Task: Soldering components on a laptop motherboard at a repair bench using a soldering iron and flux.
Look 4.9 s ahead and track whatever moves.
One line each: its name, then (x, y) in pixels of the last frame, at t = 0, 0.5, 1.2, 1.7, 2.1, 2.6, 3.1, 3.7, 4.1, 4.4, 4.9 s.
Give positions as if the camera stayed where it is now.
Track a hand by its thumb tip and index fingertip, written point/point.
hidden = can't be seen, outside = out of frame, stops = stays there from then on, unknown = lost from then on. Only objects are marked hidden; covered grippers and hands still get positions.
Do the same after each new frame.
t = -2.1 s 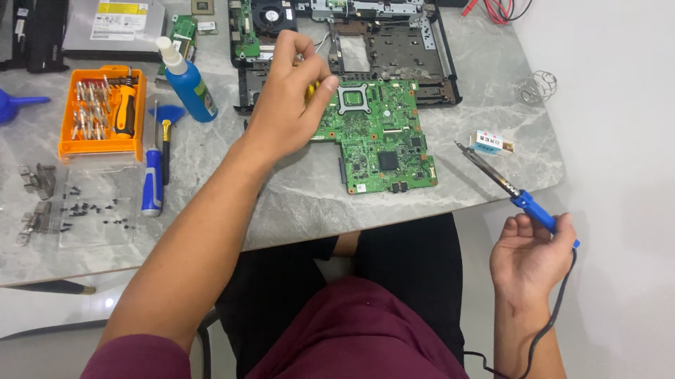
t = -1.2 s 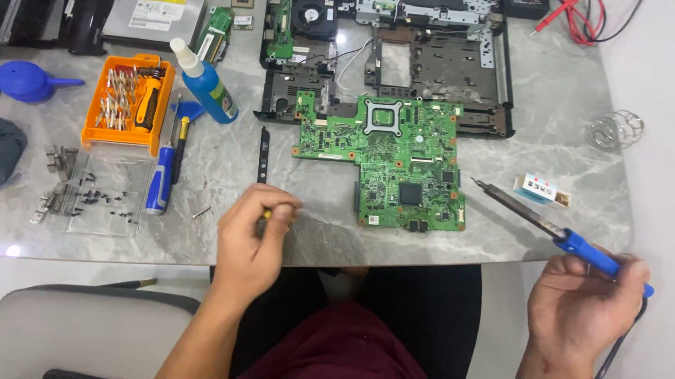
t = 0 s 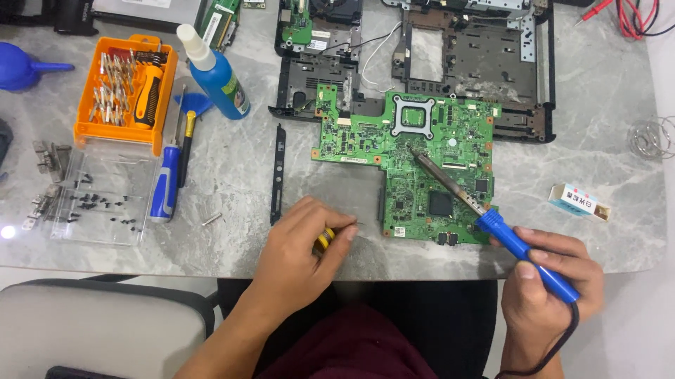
blue-handled soldering iron: (489, 221) (500, 212) (513, 199) (507, 198) (507, 196) (538, 234) (522, 279) (523, 272) (527, 265) (526, 255) (527, 255)
small yellow solder wire spool: (324, 239) (326, 241) (326, 242) (327, 243) (327, 244) (332, 248) (343, 260) (368, 251) (384, 240) (381, 238) hidden
left hand: (351, 230)/(351, 227) (355, 231)/(353, 229) (353, 232)/(352, 232) (356, 234)/(354, 232) (355, 236)/(354, 235) (359, 239)/(357, 240) (363, 252)/(366, 255) (391, 243)/(390, 246) (396, 230)/(398, 233) (394, 226)/(399, 229) (399, 222)/(403, 224)
right hand: (524, 263)/(537, 259) (550, 244)/(563, 243) (576, 219)/(574, 227) (570, 217)/(565, 224) (578, 210)/(570, 219) (599, 267)/(592, 273) (577, 310)/(577, 314) (602, 288)/(602, 296) (615, 275)/(599, 287) (626, 267)/(597, 272) (638, 266)/(592, 274)

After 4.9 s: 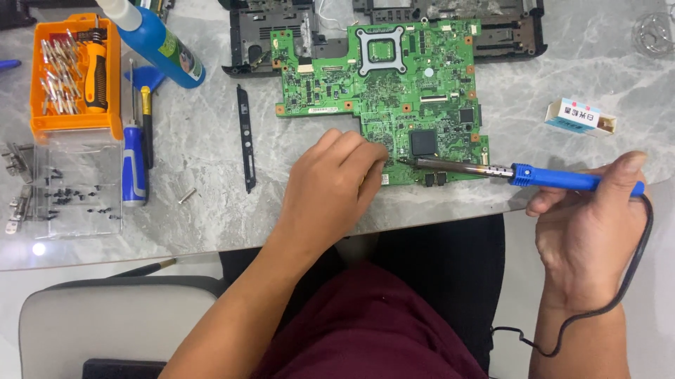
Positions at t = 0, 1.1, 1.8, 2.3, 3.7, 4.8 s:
right hand: (641, 161)/(593, 182) (639, 160)/(588, 186) (638, 159)/(589, 183) (649, 155)/(593, 177) (584, 161)/(593, 174) (631, 146)/(616, 181)

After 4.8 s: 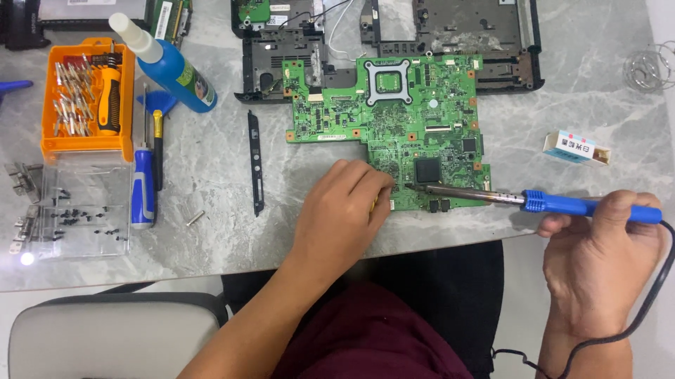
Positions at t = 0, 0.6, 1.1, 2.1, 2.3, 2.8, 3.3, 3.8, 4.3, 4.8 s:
blue-handled soldering iron: (533, 201) (532, 203) (524, 204) stops
right hand: (626, 182)/(612, 213) (627, 183)/(608, 213) (594, 192)/(598, 209) (587, 193)/(594, 210) (585, 192)/(592, 211) (584, 196)/(592, 212) (606, 194)/(598, 219) (609, 196)/(597, 219) (601, 192)/(593, 215) (606, 192)/(598, 220)

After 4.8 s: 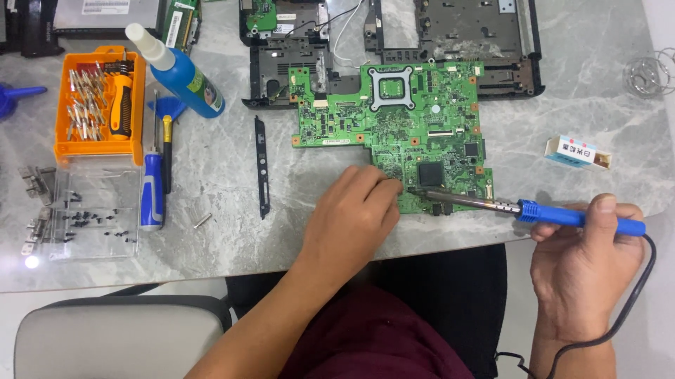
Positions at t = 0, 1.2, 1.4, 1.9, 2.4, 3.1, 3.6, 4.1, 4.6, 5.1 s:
blue-handled soldering iron: (526, 211) (557, 220) (557, 220) (541, 213) (528, 206) (526, 202) (534, 201) (544, 205) (541, 202) (529, 211)
left hand: (386, 194)/(396, 189) (377, 185)/(384, 178) (378, 184)/(384, 181) (374, 185)/(374, 180) stops
right hand: (607, 196)/(600, 223) (636, 241)/(648, 234) (635, 242)/(650, 234) (630, 205)/(620, 219) (623, 193)/(613, 211) (623, 182)/(603, 210) (636, 188)/(608, 216) (646, 198)/(613, 216) (641, 209)/(629, 219) (632, 226)/(643, 236)

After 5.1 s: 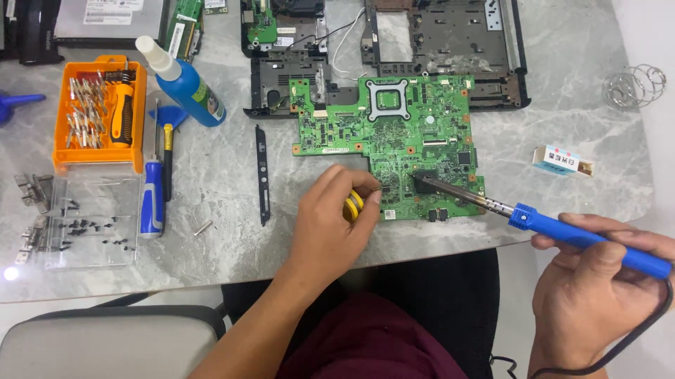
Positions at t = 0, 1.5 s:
blue-handled soldering iron: (521, 217) (461, 265)
right hand: (615, 230)/(626, 239) (473, 337)/(499, 327)

